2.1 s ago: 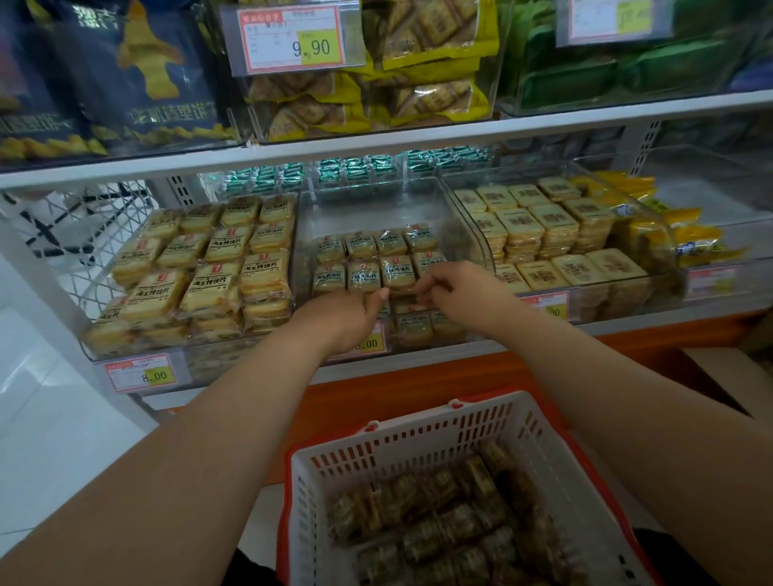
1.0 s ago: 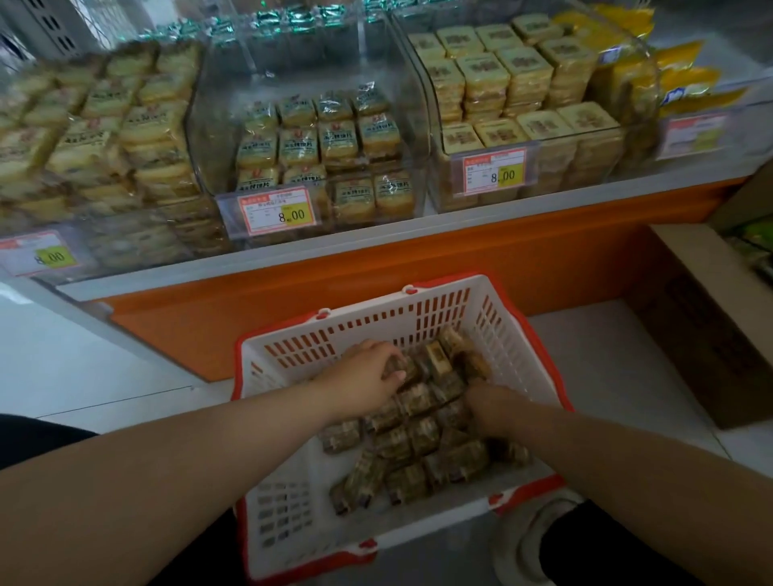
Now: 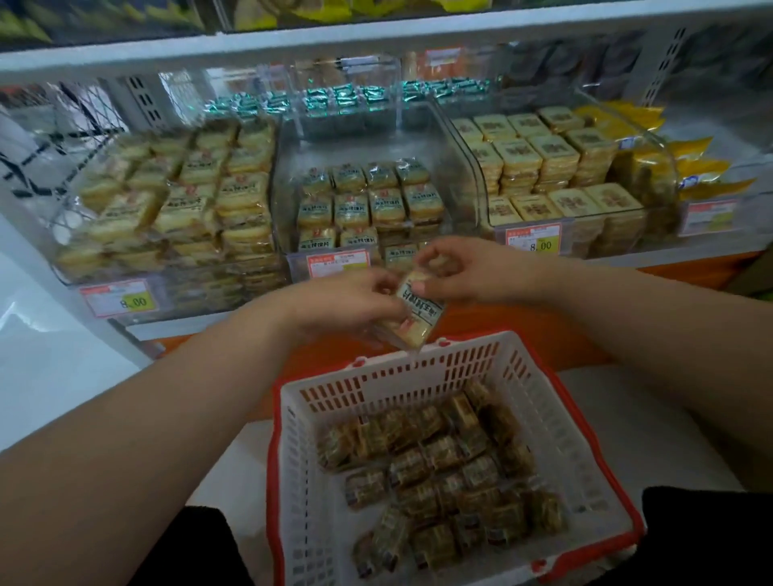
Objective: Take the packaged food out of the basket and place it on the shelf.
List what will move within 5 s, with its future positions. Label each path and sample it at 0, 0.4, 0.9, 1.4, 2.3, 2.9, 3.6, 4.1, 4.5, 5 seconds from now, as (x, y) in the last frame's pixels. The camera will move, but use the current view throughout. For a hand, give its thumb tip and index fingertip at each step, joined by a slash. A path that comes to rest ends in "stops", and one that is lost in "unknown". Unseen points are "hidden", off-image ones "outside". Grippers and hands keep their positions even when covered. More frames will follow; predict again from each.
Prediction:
wrapped cracker pack: (414, 314) (382, 225) (413, 234) (401, 241) stops
wrapped cracker pack: (505, 522) (505, 522) (505, 522) (505, 522) (505, 522) (505, 522) (513, 526) (437, 376) (425, 327) (424, 258)
left hand: (411, 309)/(415, 297) (377, 183)/(349, 143) (369, 229)/(368, 235) (390, 242)/(387, 240) (451, 343)/(447, 342) (448, 432)/(444, 418) (439, 407)/(440, 392) (462, 386)/(443, 353) (406, 325)/(438, 312) (417, 268)/(407, 245)
right hand: (409, 287)/(408, 266) (379, 221)/(400, 205) (419, 222)/(433, 222) (411, 240)/(421, 239) (472, 347)/(464, 344) (471, 502)/(453, 480) (470, 518)/(465, 493) (429, 356)/(450, 386) (465, 302)/(444, 290) (426, 278)/(429, 225)

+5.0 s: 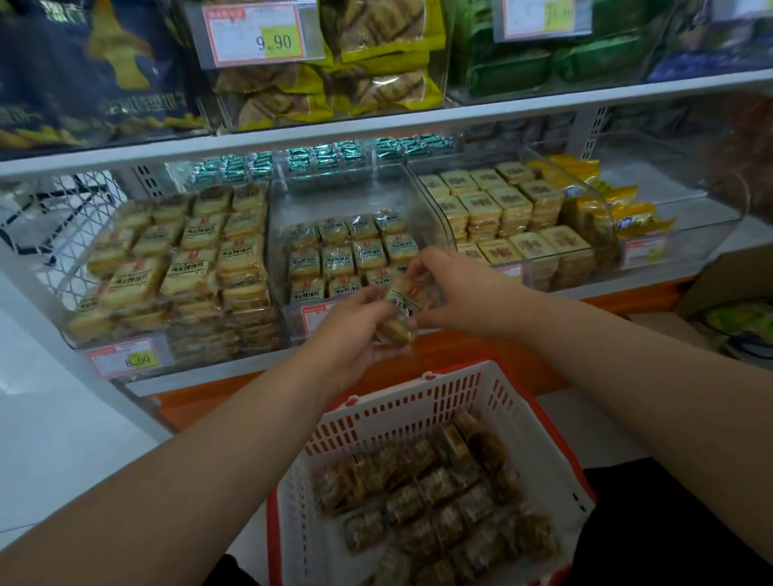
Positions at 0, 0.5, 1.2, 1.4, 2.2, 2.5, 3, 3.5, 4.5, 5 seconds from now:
wrapped cracker pack: (403, 307) (427, 236) (414, 263) (412, 265) (405, 272) (404, 270) hidden hidden (417, 280) (417, 280)
left hand: (398, 312)/(388, 291) (421, 245)/(407, 195) (414, 271)/(401, 252) (400, 285)/(394, 256) (381, 285)/(395, 260) (373, 279)/(391, 258) (387, 289)/(395, 264) (383, 282)/(401, 263) (435, 425)/(442, 430) (444, 483)/(451, 484)
right hand: (407, 322)/(406, 275) (438, 260)/(426, 214) (444, 269)/(406, 266) (440, 274)/(414, 273) (412, 281)/(408, 280) (399, 273)/(409, 286) (378, 288)/(405, 285) (382, 293)/(405, 271) (482, 448)/(475, 439) (516, 535)/(515, 522)

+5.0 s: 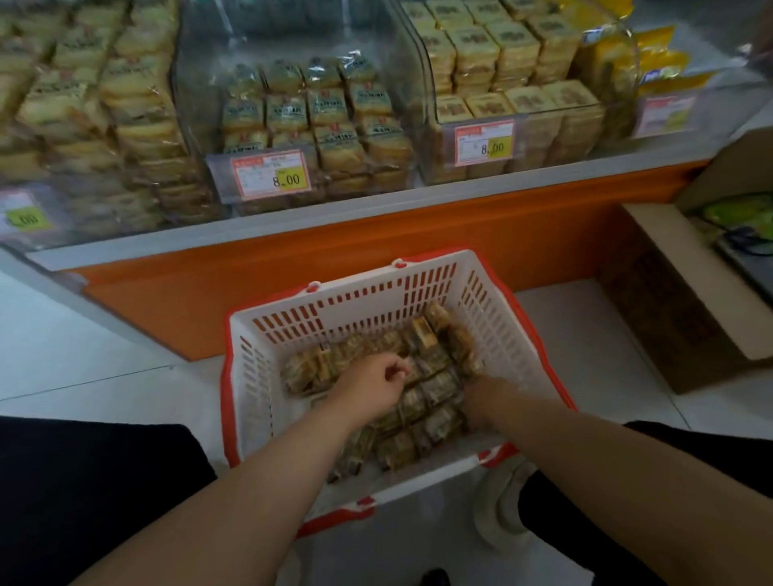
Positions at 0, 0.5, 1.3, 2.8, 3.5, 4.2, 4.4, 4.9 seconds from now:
wrapped cracker pack: (484, 415) (475, 406) (371, 226) (232, 55) (237, 59) (243, 62) stops
left hand: (405, 367)/(413, 368) (390, 361)/(403, 353) (353, 212)/(368, 209) (196, 104)/(169, 35) (202, 101)/(174, 40) (291, 150)/(292, 127) (363, 259)/(366, 249) (384, 394)/(381, 383)
right hand: (472, 414)/(474, 404) (472, 411)/(473, 406) (386, 233)/(400, 163) (233, 59)/(241, 62) (254, 56)/(239, 58) (330, 105)/(310, 90) (398, 238)/(386, 235) (441, 416)/(440, 415)

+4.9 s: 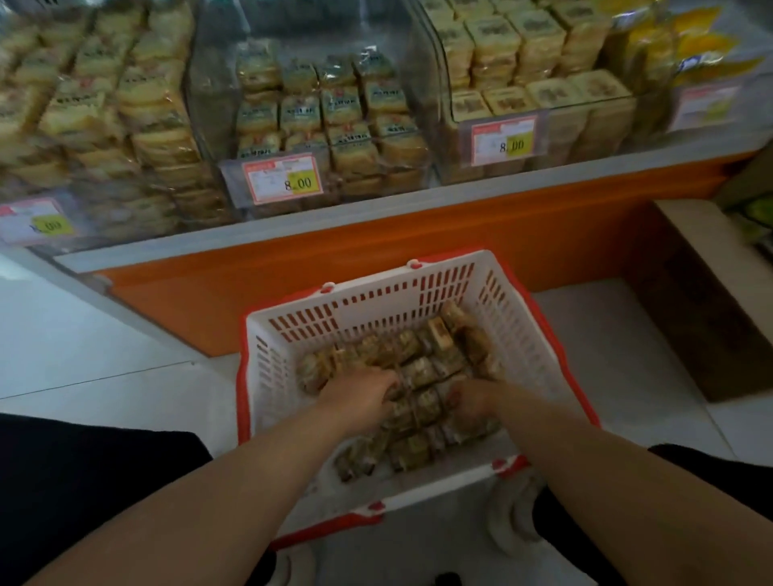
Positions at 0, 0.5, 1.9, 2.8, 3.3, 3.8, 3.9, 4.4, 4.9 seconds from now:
wrapped cracker pack: (463, 426) (444, 419) (357, 147) (297, 43) (298, 58) stops
left hand: (396, 398)/(394, 386) (405, 392)/(400, 375) (307, 94)/(299, 65) (214, 71)/(200, 35) (219, 62)/(205, 30) (224, 62)/(211, 32) (222, 56)/(214, 29) (340, 152)/(351, 150) (390, 407)/(389, 396)
right hand: (455, 420)/(454, 419) (448, 429)/(447, 419) (370, 154)/(395, 143) (316, 47)/(308, 41) (313, 63)/(315, 67) (294, 54)/(319, 79) (294, 45)/(326, 73) (380, 138)/(383, 133) (447, 388)/(448, 381)

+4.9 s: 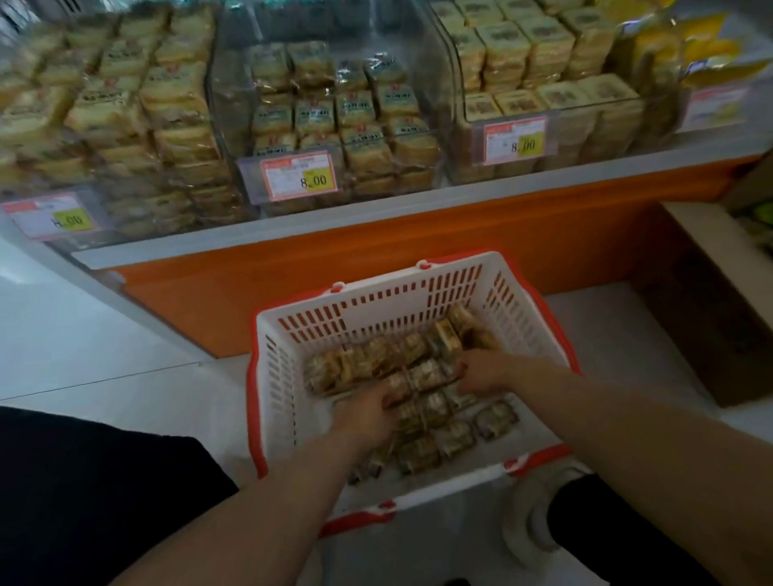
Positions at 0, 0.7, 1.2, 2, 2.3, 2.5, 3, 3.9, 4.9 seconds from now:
wrapped cracker pack: (434, 407) (414, 407) (391, 338) (369, 99) (362, 21) (353, 21) (349, 56) stops
left hand: (399, 407)/(398, 397) (393, 392)/(391, 387) (381, 321)/(388, 321) (358, 85)/(361, 77) outside/(353, 0) outside (293, 74)/(291, 33) (320, 100)/(341, 39) (413, 276)/(424, 263)
right hand: (456, 388)/(457, 382) (407, 403)/(422, 403) (412, 357)/(391, 322) (371, 149)/(362, 19) (369, 60)/outside (365, 41)/outside (364, 78)/(361, 47) (364, 82)/(371, 45) (470, 298)/(464, 292)

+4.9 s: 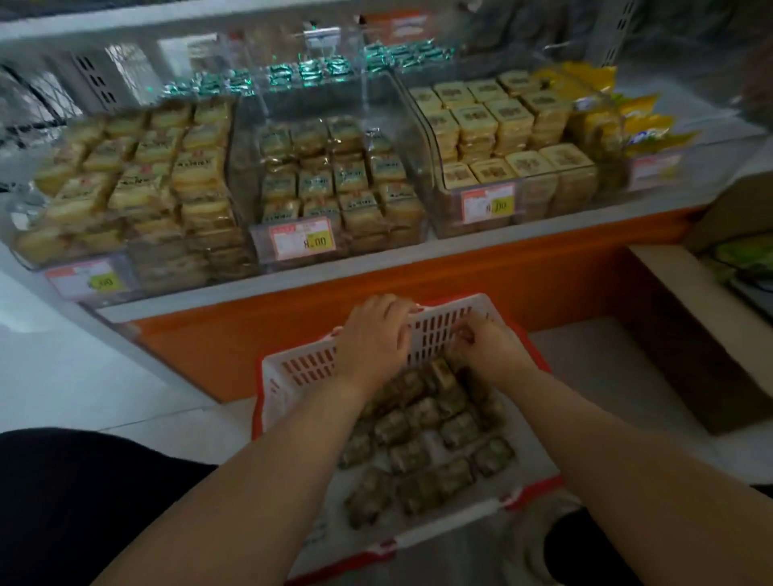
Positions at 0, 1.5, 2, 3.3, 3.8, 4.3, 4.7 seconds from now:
wrapped cracker pack: hidden (419, 359) (388, 263) (368, 110) (366, 115) (380, 111) (379, 106)
left hand: (406, 318)/(415, 306) (404, 364)/(410, 358) (370, 257)/(370, 245) (332, 154)/(335, 122) (333, 146)/(337, 124) (380, 137)/(379, 112) (374, 137)/(368, 103)
right hand: (459, 336)/(454, 331) (438, 368)/(433, 333) (397, 317)/(380, 227) (386, 129)/(376, 90) (393, 136)/(378, 126) (396, 121)/(381, 128) (398, 129)/(386, 134)

